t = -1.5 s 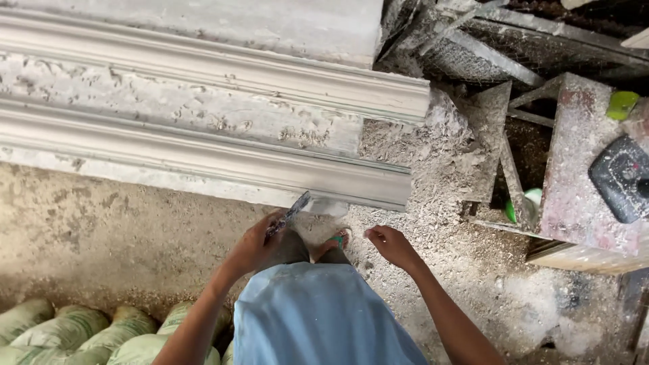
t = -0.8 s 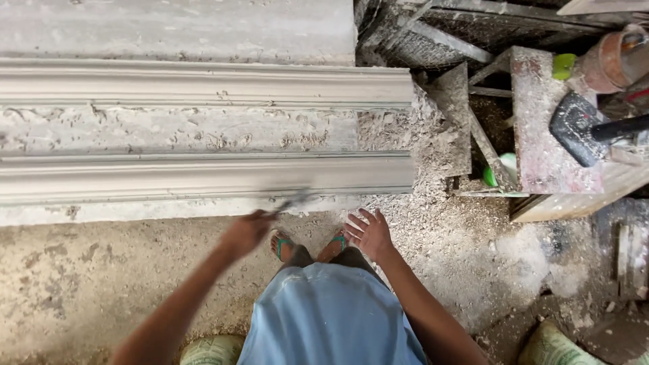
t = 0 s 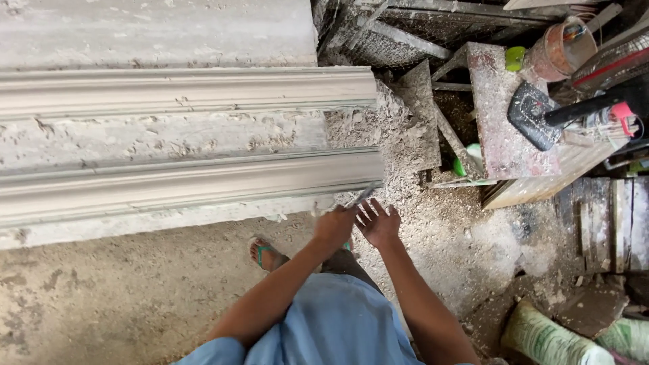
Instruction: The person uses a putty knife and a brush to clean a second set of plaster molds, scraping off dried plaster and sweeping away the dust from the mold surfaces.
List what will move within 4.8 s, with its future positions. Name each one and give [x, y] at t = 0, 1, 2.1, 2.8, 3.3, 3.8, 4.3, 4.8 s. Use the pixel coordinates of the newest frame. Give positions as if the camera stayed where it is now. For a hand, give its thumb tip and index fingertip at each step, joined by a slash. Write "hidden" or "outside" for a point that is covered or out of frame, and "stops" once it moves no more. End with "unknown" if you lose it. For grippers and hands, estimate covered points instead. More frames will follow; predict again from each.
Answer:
putty knife with purple handle: [354, 203] [285, 213] [132, 227] [26, 237] outside outside outside outside
left hand: [347, 220]/[354, 213] [306, 217]/[286, 219] [154, 230]/[139, 229] [48, 243]/[41, 241] outside outside outside outside
right hand: [391, 206]/[372, 198] [325, 187]/[318, 184] [209, 203]/[189, 189] [194, 200]/[172, 187] [52, 223]/[19, 210] outside outside outside

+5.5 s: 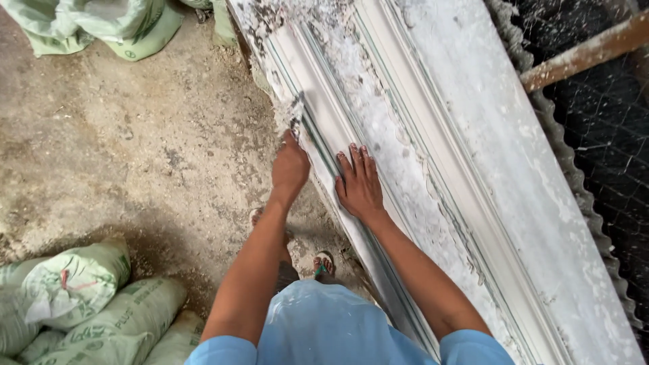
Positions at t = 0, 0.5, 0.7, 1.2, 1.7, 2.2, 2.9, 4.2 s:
putty knife with purple handle: [294, 125] [271, 77] [285, 104] [280, 95] [319, 63] [396, 117] [355, 36] [367, 77]
left hand: [300, 157]/[288, 138] [276, 106]/[266, 90] [292, 133]/[281, 114] [279, 128]/[271, 105] [330, 89]/[317, 67] [403, 140]/[389, 122] [366, 55]/[350, 42] [344, 71]/[354, 81]
right hand: [338, 176]/[339, 153] [332, 167]/[334, 143] [332, 168]/[335, 144] [333, 169]/[336, 145] [334, 169]/[336, 143] [426, 136]/[442, 118] [424, 134]/[439, 119] [378, 241]/[413, 273]

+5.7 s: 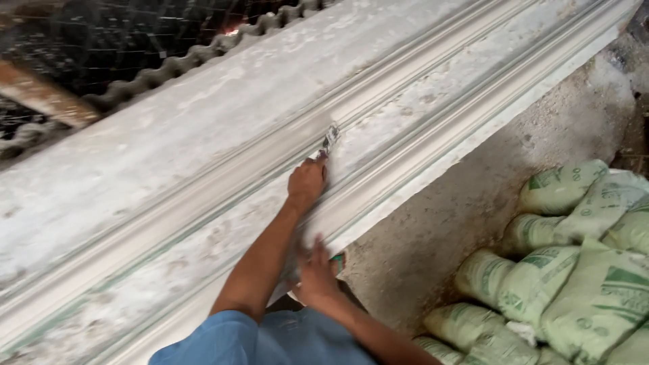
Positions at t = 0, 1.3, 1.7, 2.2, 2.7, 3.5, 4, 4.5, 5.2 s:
putty knife with purple handle: [324, 151] [477, 55] [475, 53] [552, 2] [564, 1] outside outside outside [476, 10]
left hand: [323, 168]/[325, 157] [475, 71]/[476, 60] [475, 69]/[473, 63] [552, 16]/[548, 16] [566, 9]/[563, 10] outside outside outside [474, 14]/[476, 7]
right hand: [286, 281]/[298, 242] [547, 117]/[533, 119] [600, 44]/[588, 47] outside outside [594, 10]/outside [593, 2]/outside outside outside

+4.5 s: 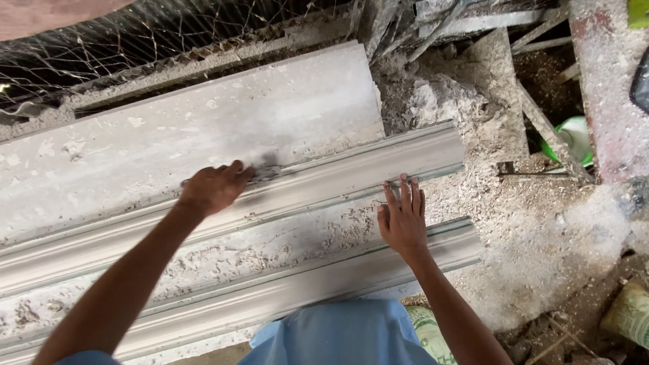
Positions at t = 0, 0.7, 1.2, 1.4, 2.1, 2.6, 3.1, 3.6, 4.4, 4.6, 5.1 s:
putty knife with purple handle: [248, 176] [233, 182] [298, 159] [254, 173] [405, 127] [417, 106] [229, 216] outside outside outside outside
left hand: [242, 181]/[251, 172] [224, 189]/[235, 178] [288, 165]/[301, 157] [246, 183]/[261, 168] [401, 129]/[395, 130] [429, 101]/[406, 114] [230, 217]/[231, 230] outside outside outside outside
right hand: [380, 206]/[384, 183] [380, 183]/[390, 162] [379, 176]/[389, 161] [378, 177]/[388, 161] [375, 181]/[388, 160] [374, 180]/[386, 160] [363, 190]/[372, 171] [334, 204]/[332, 198] outside outside outside

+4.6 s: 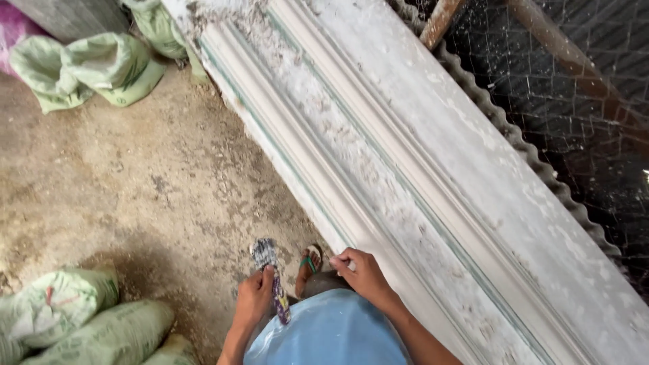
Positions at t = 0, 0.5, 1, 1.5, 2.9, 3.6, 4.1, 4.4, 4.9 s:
putty knife with purple handle: [271, 274] [322, 134] [355, 65] [323, 12] [353, 67] [369, 90] [505, 254] [463, 205] [525, 289]
left hand: [271, 266]/[260, 292] [323, 123]/[310, 145] [341, 65]/[348, 64] [299, 32]/[304, 33] [345, 60]/[356, 69] [361, 83]/[375, 91] [500, 249]/[495, 252] [458, 206]/[469, 206] [520, 285]/[523, 285]
right hand: [332, 260]/[336, 268] [320, 155]/[330, 141] [357, 73]/[358, 68] [326, 14]/[324, 17] [422, 192]/[438, 212] [421, 189]/[440, 210] [406, 190]/[425, 211] [457, 286]/[482, 293] outside

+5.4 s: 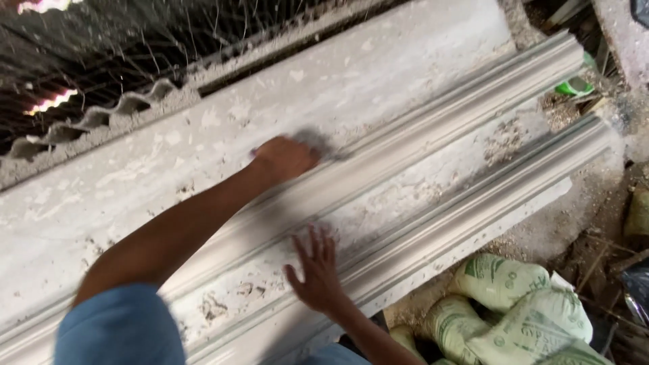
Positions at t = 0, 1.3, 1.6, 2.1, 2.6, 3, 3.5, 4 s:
putty knife with purple handle: [317, 158] [515, 37] [429, 59] outside outside outside outside outside
left hand: [311, 164]/[312, 156] [516, 35]/[517, 36] [433, 60]/[423, 80] outside outside outside outside outside
right hand: [284, 267]/[289, 234] [481, 111]/[500, 96] [474, 116]/[496, 96] [421, 155]/[420, 147] outside outside outside outside

